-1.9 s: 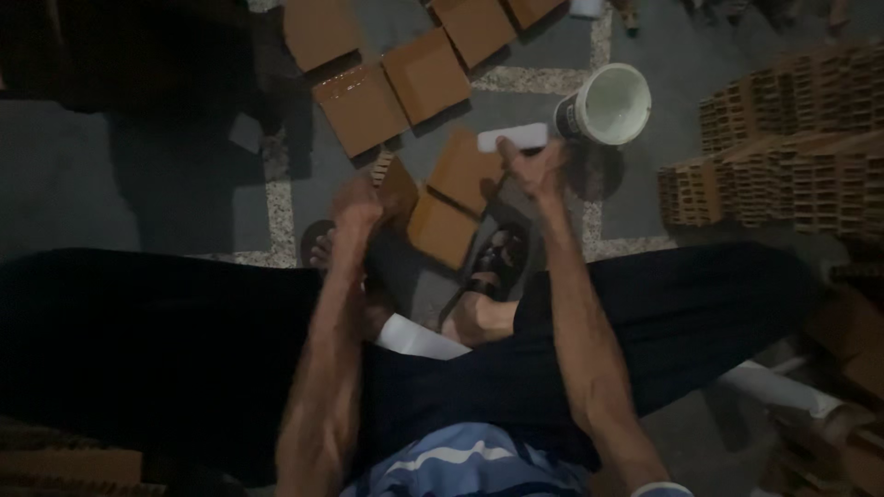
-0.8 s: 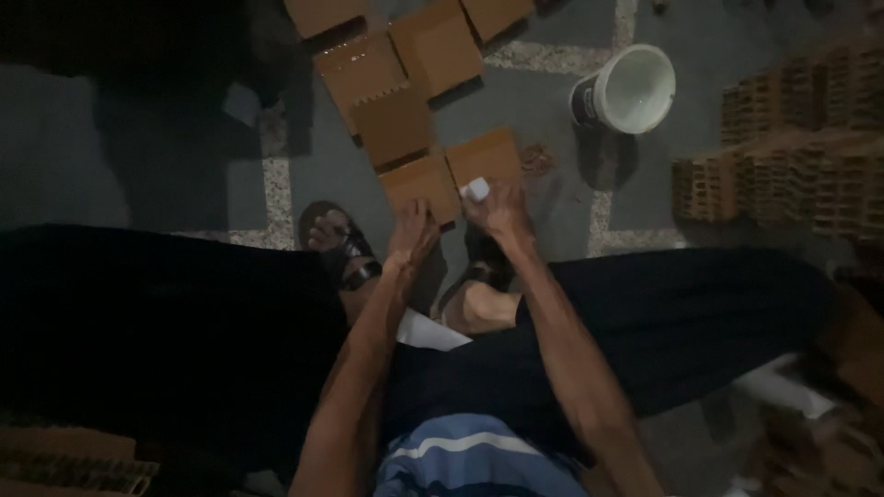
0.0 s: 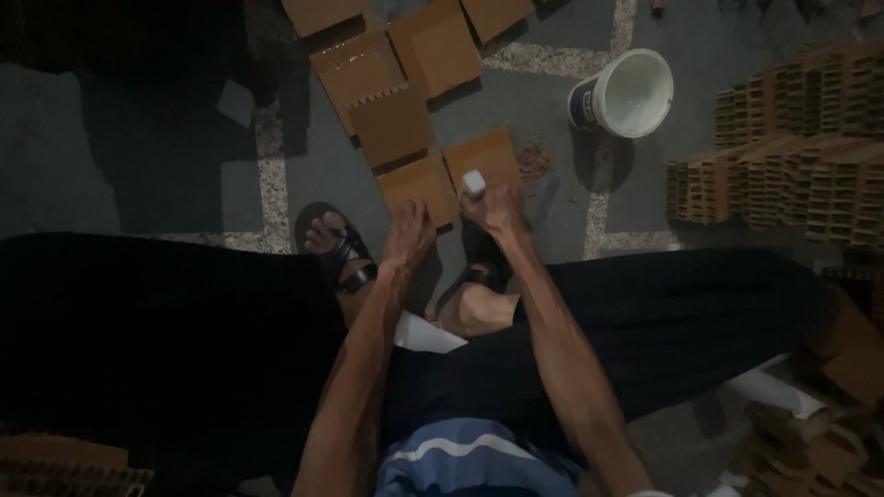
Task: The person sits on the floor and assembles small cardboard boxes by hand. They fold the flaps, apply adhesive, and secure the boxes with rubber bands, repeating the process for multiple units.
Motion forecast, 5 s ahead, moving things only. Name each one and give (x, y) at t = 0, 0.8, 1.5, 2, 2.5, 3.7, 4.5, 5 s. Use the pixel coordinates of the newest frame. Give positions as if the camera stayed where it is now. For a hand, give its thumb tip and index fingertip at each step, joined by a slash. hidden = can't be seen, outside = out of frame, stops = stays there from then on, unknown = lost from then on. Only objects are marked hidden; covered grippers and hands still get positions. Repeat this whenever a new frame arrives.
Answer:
white glue bottle: (472, 184) (482, 209) (671, 173) (614, 162) (595, 164) (598, 145) stops
right hand: (462, 193)/(478, 191) (474, 209)/(485, 201) (681, 189)/(668, 176) (604, 171)/(617, 154) (588, 168)/(608, 144) (553, 168)/(530, 209) (509, 188)/(505, 232) (493, 201)/(492, 226)

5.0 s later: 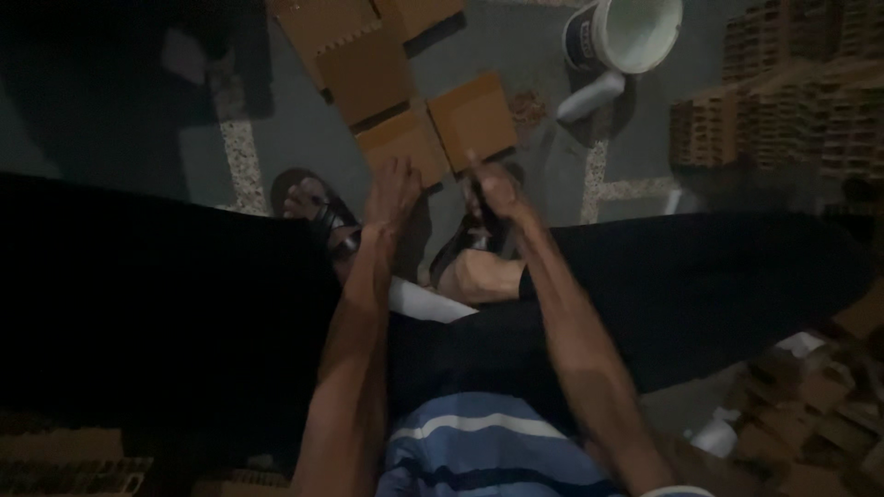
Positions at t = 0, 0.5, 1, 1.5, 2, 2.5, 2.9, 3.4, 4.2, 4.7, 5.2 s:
three-panel cardboard corner piece: (409, 121) (412, 118) (402, 112) (328, 55) (175, 138) stops
three-panel cardboard corner piece: outside outside outside outside outside outside outside outside (431, 89) (415, 68) (453, 43)
left hand: (407, 184)/(408, 177) (405, 185)/(405, 174) (405, 175)/(405, 167) (322, 147)/(307, 131) (352, 92)/(332, 53) (391, 82)/(369, 46) (404, 76)/(391, 52) (400, 104)/(388, 95) (411, 171)/(387, 161) (408, 180)/(391, 178) (396, 74)/(372, 30)
right hand: (471, 156)/(474, 184) (476, 129)/(501, 82) (458, 112)/(492, 97) (358, 96)/(372, 35) (287, 126)/(296, 115) outside outside outside (476, 143)/(495, 120) (447, 141)/(466, 131) (456, 156)/(476, 126)

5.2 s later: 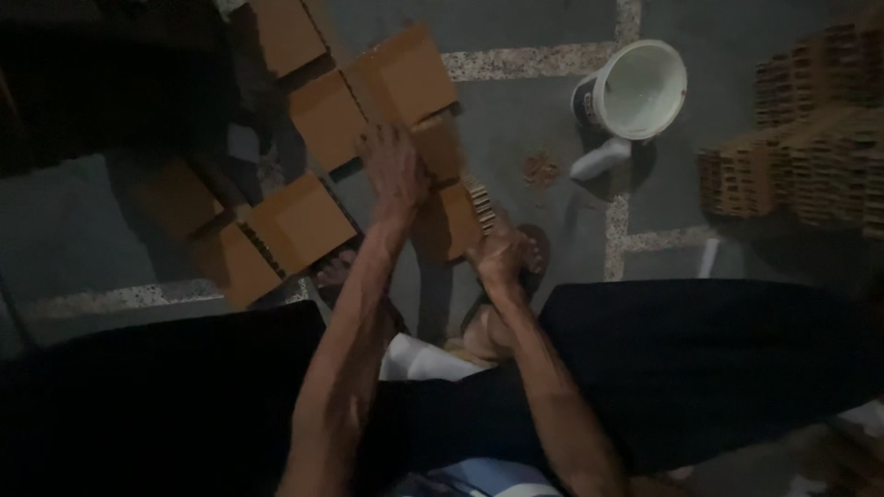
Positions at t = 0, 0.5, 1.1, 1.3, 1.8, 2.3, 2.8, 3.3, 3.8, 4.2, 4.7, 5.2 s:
three-panel cardboard corner piece: (446, 193) (449, 203) (448, 211) (453, 205) (454, 172) (464, 186) (462, 180) (457, 181) (447, 183) (442, 186) stops
thin rubber band: hidden hidden hidden hidden hidden hidden (534, 176) (542, 175) (475, 160) (468, 152) (431, 177) (435, 180)
left hand: (421, 162)/(399, 129) (416, 187)/(422, 160) (421, 213)/(442, 179) (437, 183)/(458, 161) (457, 170)/(454, 141) (474, 166)/(467, 135) (466, 164)/(466, 140) (470, 160)/(464, 136) (468, 157)/(460, 129) (464, 149)/(455, 135) (369, 169)/(384, 152) (385, 183)/(382, 157)
right hand: (477, 230)/(496, 202) (472, 236)/(491, 204) (469, 220)/(485, 198) (464, 220)/(483, 192) (462, 182)/(484, 160) (545, 179)/(549, 169) (531, 185)/(535, 176) (548, 173)/(549, 173) (481, 151)/(479, 150) (481, 156)/(477, 155) (494, 172)/(483, 156) (475, 194)/(477, 151)

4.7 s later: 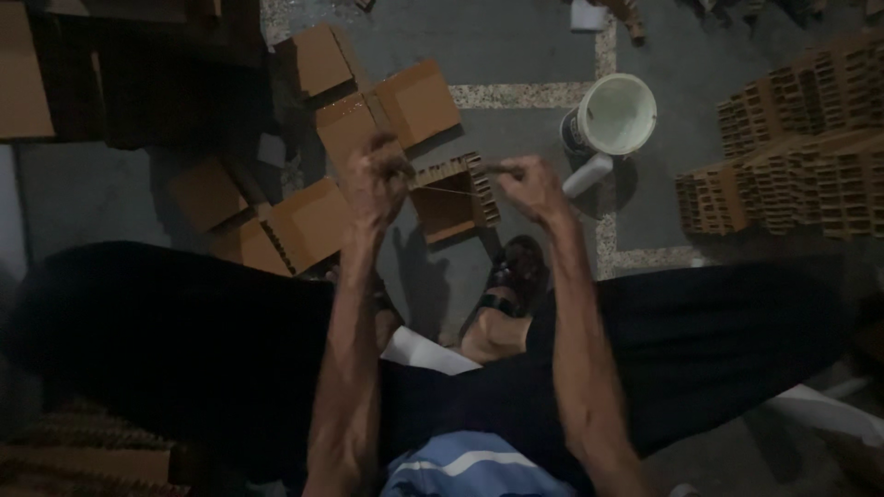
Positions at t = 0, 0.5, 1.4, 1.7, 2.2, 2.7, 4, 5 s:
three-panel cardboard corner piece: (452, 197) (453, 197) (471, 196) (471, 192) (455, 153) (428, 165) (447, 218) (446, 216)
thin rubber band: (446, 182) (449, 194) hidden hidden hidden (443, 164) (454, 207) (457, 202)
left hand: (393, 171)/(408, 156) (404, 196)/(402, 175) (482, 176)/(437, 119) (480, 179)/(439, 120) (500, 216)/(461, 169) (396, 168)/(382, 146) (419, 196)/(409, 168) (415, 194)/(404, 167)
right hand: (502, 181)/(493, 170) (485, 204)/(487, 170) (491, 217)/(485, 207) (497, 217)/(485, 213) (481, 205)/(486, 200) (495, 201)/(491, 174) (581, 213)/(531, 102) (575, 213)/(532, 110)

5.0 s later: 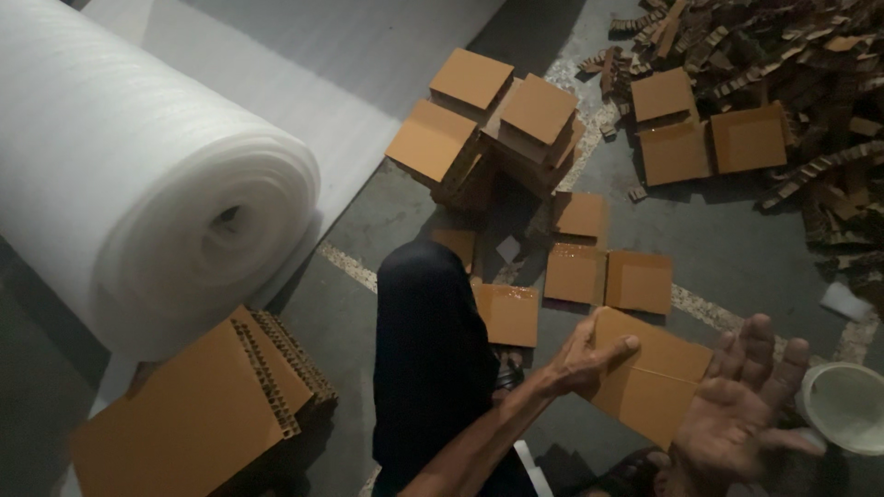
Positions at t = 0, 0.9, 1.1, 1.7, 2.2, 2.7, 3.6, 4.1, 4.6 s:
three-panel cardboard corner piece: (646, 378) (633, 382) (632, 383) (629, 384) (641, 403) (639, 395) (643, 395) stops
thin rubber band: (662, 374) (654, 386) (653, 388) (649, 389) (663, 409) (656, 399) (650, 394) (651, 396) (659, 402)
left hand: (633, 344)/(624, 321) (632, 354)/(628, 343) (631, 352)/(626, 343) (627, 354)/(627, 348) (641, 367)/(639, 357) (635, 359)/(637, 357) (622, 347)/(639, 355) (622, 350)/(632, 354) (631, 356)/(637, 357)
right hand: (811, 447)/(795, 342) (823, 473)/(795, 354) (821, 470)/(794, 353) (860, 477)/(818, 360) (879, 463)/(859, 353) (883, 486)/(857, 371) (763, 409)/(794, 359) (728, 405)/(763, 355) (741, 410)/(768, 361)

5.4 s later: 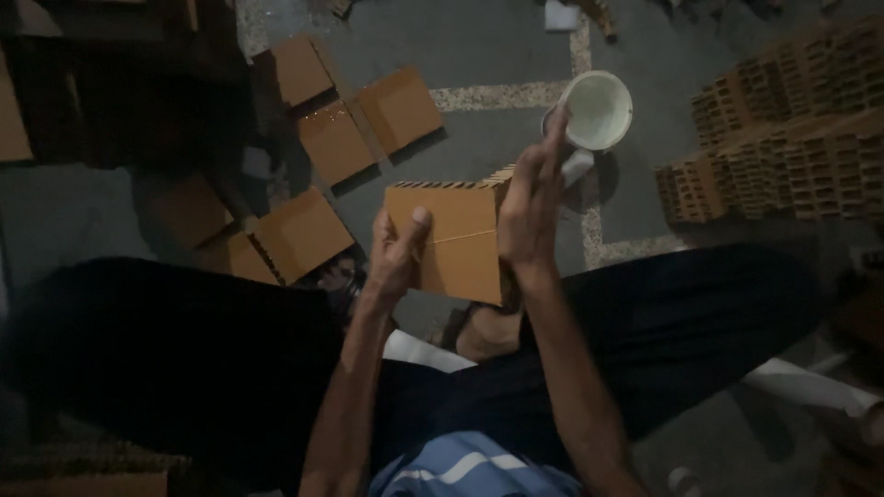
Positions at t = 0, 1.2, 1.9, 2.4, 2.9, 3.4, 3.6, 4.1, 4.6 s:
three-panel cardboard corner piece: (450, 237) (457, 229) (433, 187) (474, 175) hidden hidden hidden hidden hidden
three-panel cardboard corner piece: (345, 115) (345, 115) (345, 115) (345, 115) (343, 103) (365, 121) (412, 136) (426, 162) (432, 166)
thin rubber band: (461, 236) (459, 254) (473, 194) (480, 163) hidden hidden hidden hidden hidden
left hand: (421, 210)/(429, 201) (416, 207)/(420, 194) (385, 195)/(399, 185) (387, 192)/(412, 206) (348, 154)/(316, 155) (366, 175)/(330, 162) (405, 192)/(372, 175) (409, 184)/(379, 167) (422, 146)/(411, 127)
right hand: (539, 156)/(563, 108) (531, 206)/(557, 159) (526, 225)/(567, 182) (507, 194)/(526, 188) (646, 119)/(644, 114) (435, 139)/(466, 112) (459, 159)/(480, 156) (461, 196)/(473, 175) (459, 203)/(475, 183)

